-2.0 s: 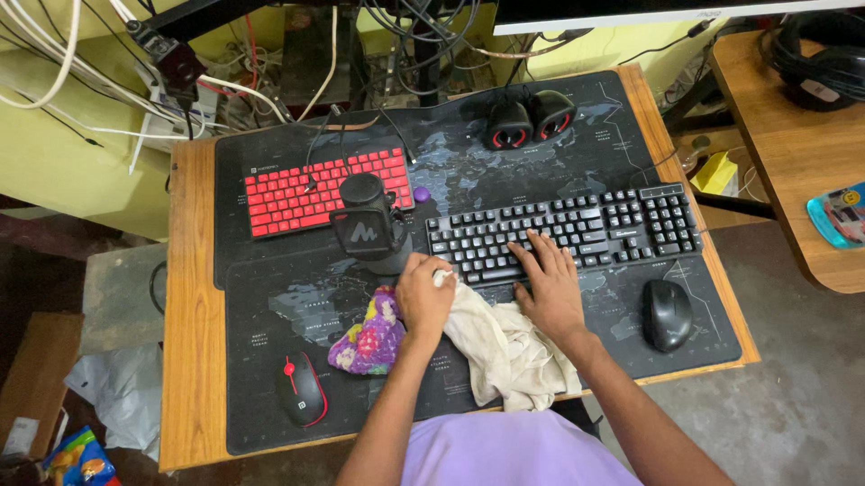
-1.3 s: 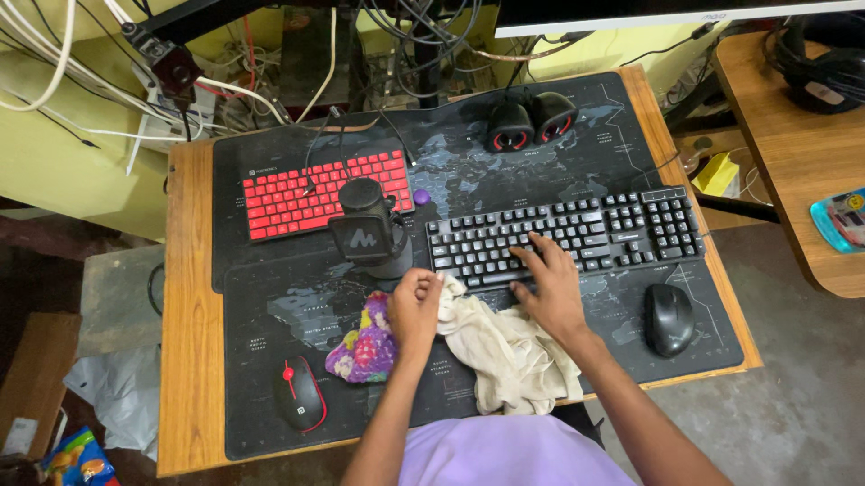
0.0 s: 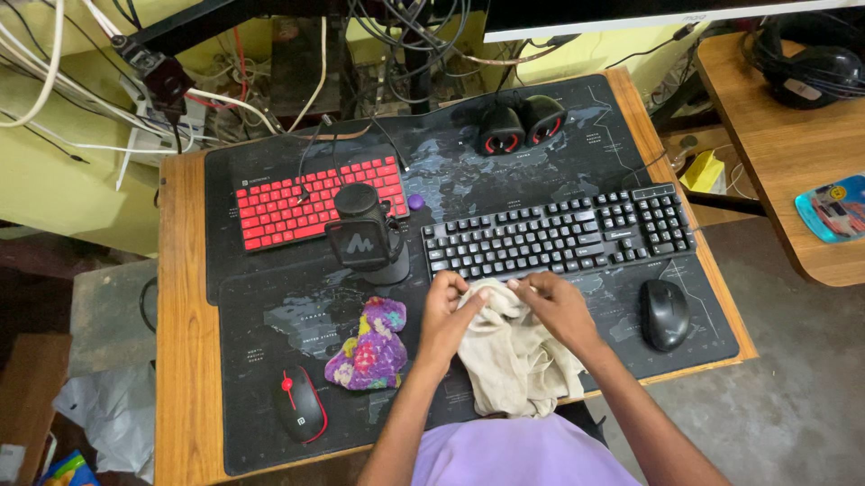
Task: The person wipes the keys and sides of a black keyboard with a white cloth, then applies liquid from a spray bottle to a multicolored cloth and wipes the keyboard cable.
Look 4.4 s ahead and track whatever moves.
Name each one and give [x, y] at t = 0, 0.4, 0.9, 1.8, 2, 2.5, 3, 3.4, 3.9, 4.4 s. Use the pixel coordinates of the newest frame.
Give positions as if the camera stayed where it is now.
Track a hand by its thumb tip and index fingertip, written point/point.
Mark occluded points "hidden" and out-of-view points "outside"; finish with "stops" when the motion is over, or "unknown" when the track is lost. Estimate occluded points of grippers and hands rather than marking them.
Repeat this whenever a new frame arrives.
left hand: [483, 294]/[467, 289] [488, 313]/[492, 302] [488, 324]/[485, 314] [442, 290]/[422, 278] [451, 290]/[419, 278] [452, 290]/[432, 305] [450, 290]/[435, 300] stops
right hand: [512, 288]/[520, 299] [500, 299]/[484, 270] [505, 271]/[500, 271] [466, 289]/[462, 278] [469, 286]/[463, 276] [467, 293]/[458, 282] [467, 289]/[457, 281] [458, 291]/[447, 283] [456, 295]/[450, 286] [455, 302]/[444, 288]

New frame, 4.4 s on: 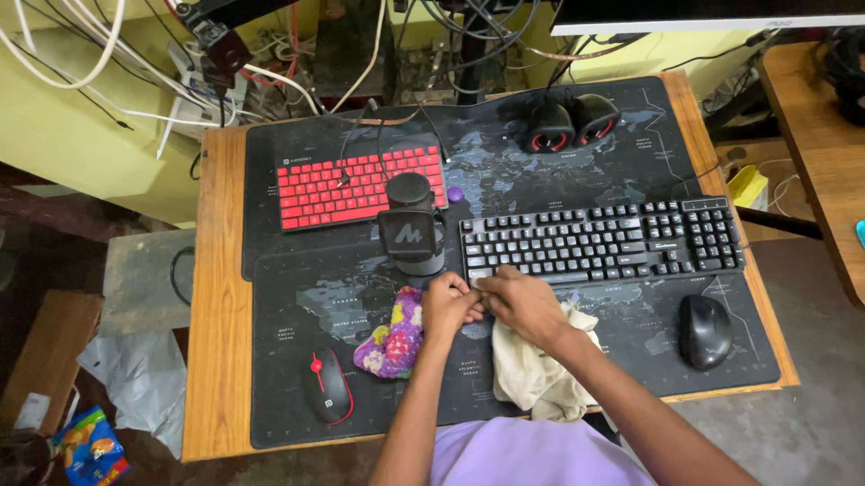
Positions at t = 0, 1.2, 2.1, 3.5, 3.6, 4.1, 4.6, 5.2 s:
white cloth: [538, 364] [540, 354] [541, 352] [543, 342] [544, 344] [538, 337] [536, 343] [536, 348]
left hand: [479, 290]/[468, 295] [486, 286]/[467, 294] [481, 288]/[468, 294] [485, 288]/[466, 292] [487, 286]/[466, 291] [480, 273]/[463, 288] [475, 277]/[465, 287] [477, 282]/[468, 292]
right hand: [491, 298]/[480, 283] [495, 265]/[483, 256] [475, 279]/[478, 270] [492, 257]/[492, 246] [482, 266]/[479, 253] [501, 247]/[487, 239] [477, 264]/[470, 258] [470, 281]/[464, 271]

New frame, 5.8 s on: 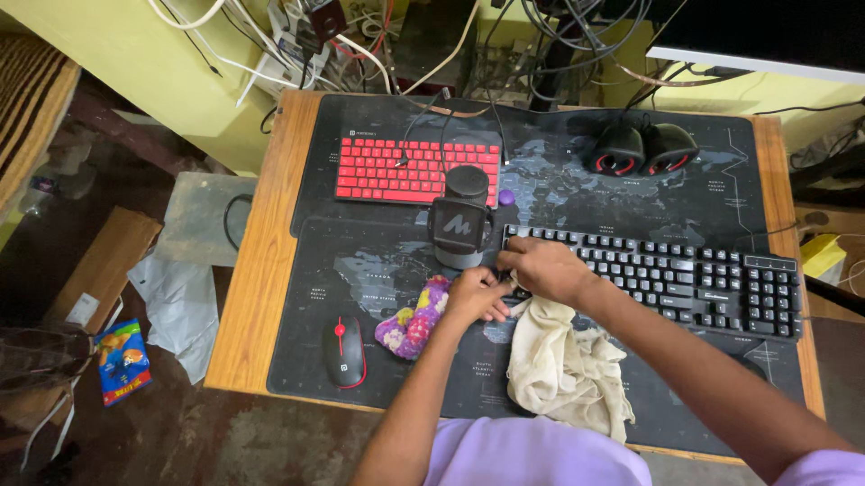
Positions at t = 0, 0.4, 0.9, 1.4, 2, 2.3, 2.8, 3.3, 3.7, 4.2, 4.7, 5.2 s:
left hand: [512, 284]/[498, 291] [509, 284]/[496, 290] [514, 283]/[497, 290] [517, 282]/[498, 291] [516, 282]/[498, 290] [518, 278]/[499, 288] [513, 265]/[501, 287] [508, 269]/[499, 290] [506, 260]/[497, 290] [490, 272]/[496, 288] [516, 267]/[495, 291] [520, 276]/[496, 292]
right hand: [517, 276]/[502, 265] [499, 269]/[502, 264] [580, 243]/[581, 252] [604, 248]/[591, 267] [546, 266]/[551, 258] [523, 259]/[535, 251] [517, 263]/[520, 245] [497, 256]/[504, 247] [572, 259]/[578, 259] [559, 267]/[569, 261] [531, 262]/[533, 253] [525, 263]/[533, 250]

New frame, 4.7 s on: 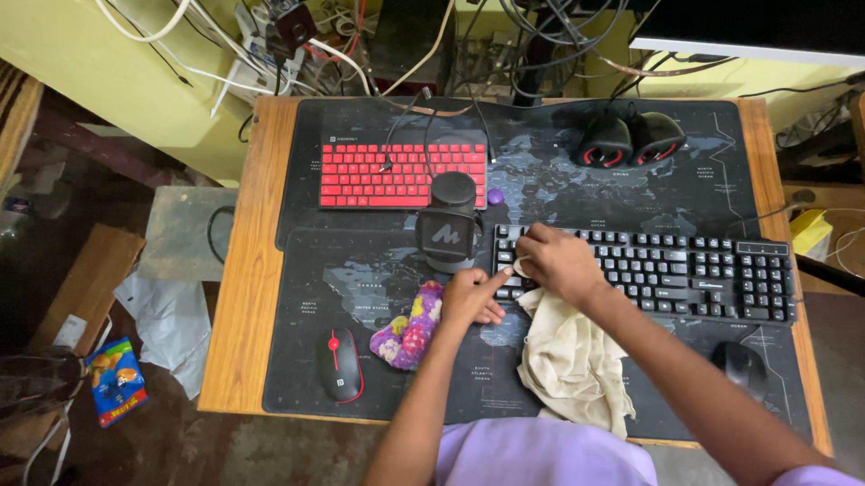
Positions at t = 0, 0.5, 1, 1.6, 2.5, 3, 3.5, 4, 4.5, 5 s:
right hand: [523, 265]/[525, 255] [517, 266]/[524, 252] [534, 262]/[528, 250] [527, 255]/[533, 246] [508, 261]/[525, 253] [549, 240]/[557, 237] [521, 248]/[527, 237] [517, 240]/[524, 233] [527, 235]/[530, 229] [518, 248]/[520, 234]

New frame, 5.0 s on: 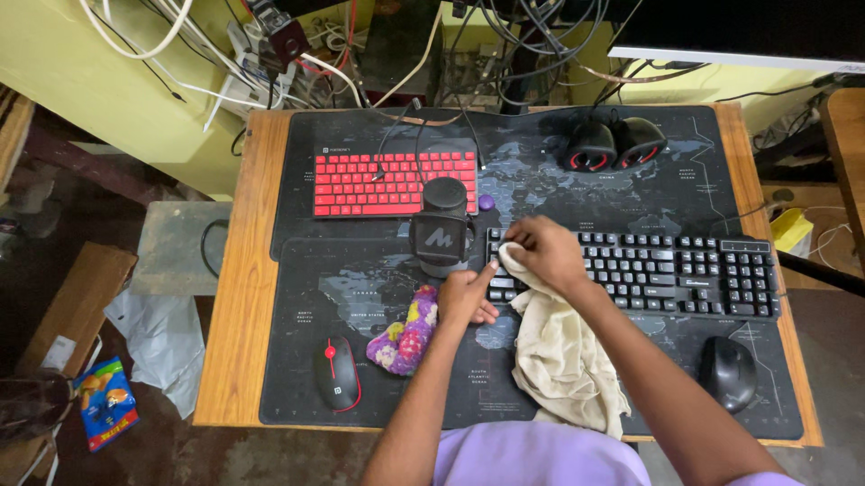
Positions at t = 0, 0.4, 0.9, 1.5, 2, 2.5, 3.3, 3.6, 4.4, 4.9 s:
right hand: [511, 251]/[512, 238] [515, 252]/[504, 243] [509, 248]/[504, 240] [500, 256]/[499, 241] [547, 248]/[564, 251] [523, 259]/[531, 248] [515, 243]/[528, 246] [512, 251]/[525, 249] [504, 248]/[518, 242] [508, 254]/[520, 244]

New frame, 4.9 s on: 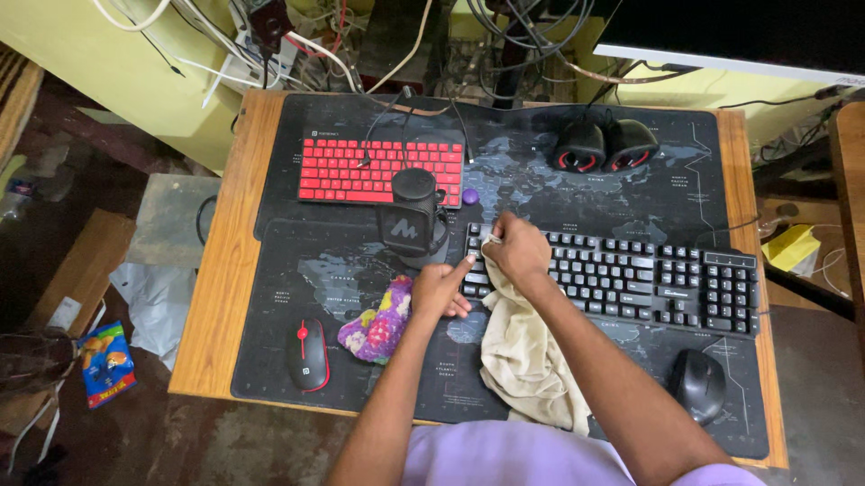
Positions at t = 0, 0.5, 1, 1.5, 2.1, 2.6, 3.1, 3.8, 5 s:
white cloth: [527, 351] [523, 354] [529, 341] [534, 352] [525, 352] [521, 351] [522, 348] [531, 333] [520, 357]
right hand: [487, 247]/[500, 237] [482, 243]/[497, 233] [526, 238]/[525, 228] [539, 258]/[542, 259] [503, 245]/[519, 239] [498, 239]/[509, 230] [498, 235]/[510, 230] [552, 223]/[542, 218] [500, 255]/[513, 249]

